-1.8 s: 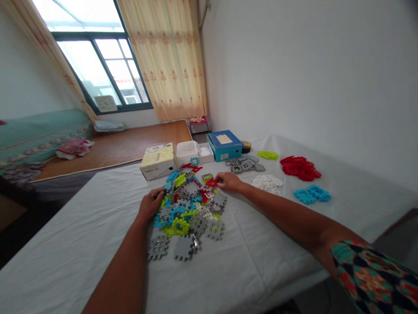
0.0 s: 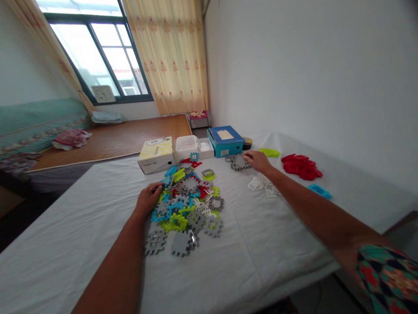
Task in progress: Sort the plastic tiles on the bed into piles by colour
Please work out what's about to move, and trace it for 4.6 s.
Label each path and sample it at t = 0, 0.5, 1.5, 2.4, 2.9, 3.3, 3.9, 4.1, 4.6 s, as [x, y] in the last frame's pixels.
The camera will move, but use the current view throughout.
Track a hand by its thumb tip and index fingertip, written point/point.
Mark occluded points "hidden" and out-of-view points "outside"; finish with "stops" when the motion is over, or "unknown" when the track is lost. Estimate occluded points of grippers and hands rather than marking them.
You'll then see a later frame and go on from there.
grey square frame tile: [216, 204] [216, 204] [216, 204] [216, 204] [216, 202] [221, 187] hidden hidden hidden
right hand: [244, 158]/[242, 158] [245, 156]/[240, 152] [220, 183]/[214, 179] [238, 162]/[236, 161] [221, 207]/[214, 194] [228, 195]/[220, 184] [209, 191]/[204, 181] [196, 193]/[189, 180] [198, 196]/[193, 184]

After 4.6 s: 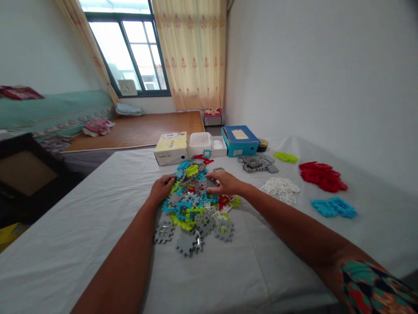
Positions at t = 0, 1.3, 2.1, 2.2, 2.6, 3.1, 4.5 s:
grey square frame tile: [219, 170] [219, 170] [227, 163] [242, 159] [253, 157] hidden hidden
right hand: [209, 192]/[205, 180] [228, 176]/[225, 173] [233, 167]/[236, 160] [241, 163]/[245, 157] [253, 157]/[256, 151] [218, 185]/[216, 183] [212, 182]/[209, 180]

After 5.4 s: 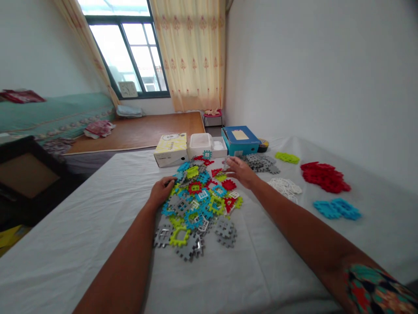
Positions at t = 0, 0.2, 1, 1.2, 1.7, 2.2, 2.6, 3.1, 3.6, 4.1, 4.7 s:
grey toothed tile: [229, 164] [254, 154] hidden hidden hidden hidden hidden hidden hidden hidden hidden
lime green toothed tile: [216, 205] [216, 205] [216, 205] [215, 200] [278, 155] hidden hidden hidden hidden hidden hidden
lime green square tile: [192, 173] [192, 173] [192, 173] [192, 173] [192, 173] [192, 173] [192, 173] [195, 176] [254, 159] [286, 157] hidden
right hand: [228, 162]/[225, 159] [248, 157]/[253, 148] [217, 217]/[206, 199] [217, 209]/[203, 195] [274, 160]/[272, 154] [241, 169]/[240, 167] [200, 176]/[197, 168] [199, 183]/[200, 178] [254, 167]/[255, 163] [289, 155]/[291, 149] [276, 164]/[271, 157]

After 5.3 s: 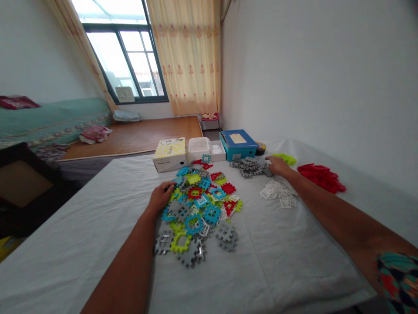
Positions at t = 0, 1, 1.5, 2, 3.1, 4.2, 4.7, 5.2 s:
solid red square tile: [229, 188] [235, 181] [248, 173] hidden hidden hidden hidden hidden
blue round-hole tile: [217, 193] [217, 193] [217, 193] hidden [223, 183] hidden [234, 188] [234, 188]
lime green toothed tile: hidden hidden hidden hidden hidden [223, 188] [263, 159] hidden
right hand: [268, 165]/[263, 160] [238, 179]/[233, 178] [252, 170]/[250, 170] unknown

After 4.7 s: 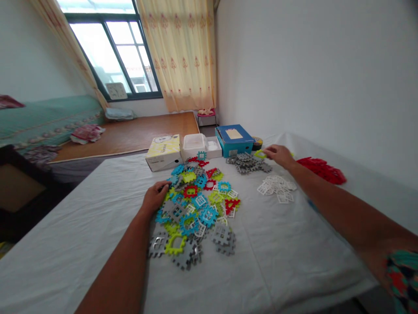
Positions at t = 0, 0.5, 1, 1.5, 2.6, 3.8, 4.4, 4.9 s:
lime green frame tile: [216, 198] [216, 198] [216, 198] [216, 198] [215, 198] [270, 155] [277, 154] hidden
right hand: [262, 152]/[263, 154] [256, 159]/[257, 155] [220, 203]/[210, 200] [220, 206]/[216, 200] [219, 205]/[214, 198] [274, 155]/[273, 153] [283, 154]/[283, 151] [268, 155]/[266, 150]

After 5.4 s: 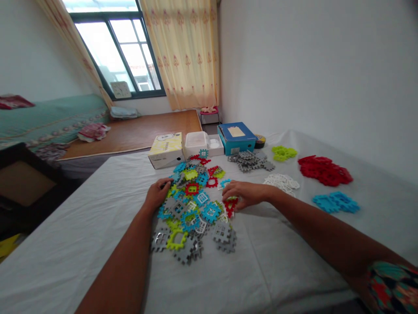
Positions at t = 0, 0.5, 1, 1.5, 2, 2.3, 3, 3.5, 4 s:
red triangular tile: [230, 206] [210, 196] [208, 200] stops
lime green frame tile: hidden hidden hidden hidden [222, 202] [220, 197] [273, 147] [282, 152] hidden
right hand: [235, 212]/[223, 205] [219, 199]/[216, 201] [233, 209]/[224, 198] [227, 201]/[225, 194] [226, 210]/[219, 199] [225, 199]/[219, 198] [277, 147]/[279, 146] [290, 154]/[291, 149] [283, 164]/[278, 164]

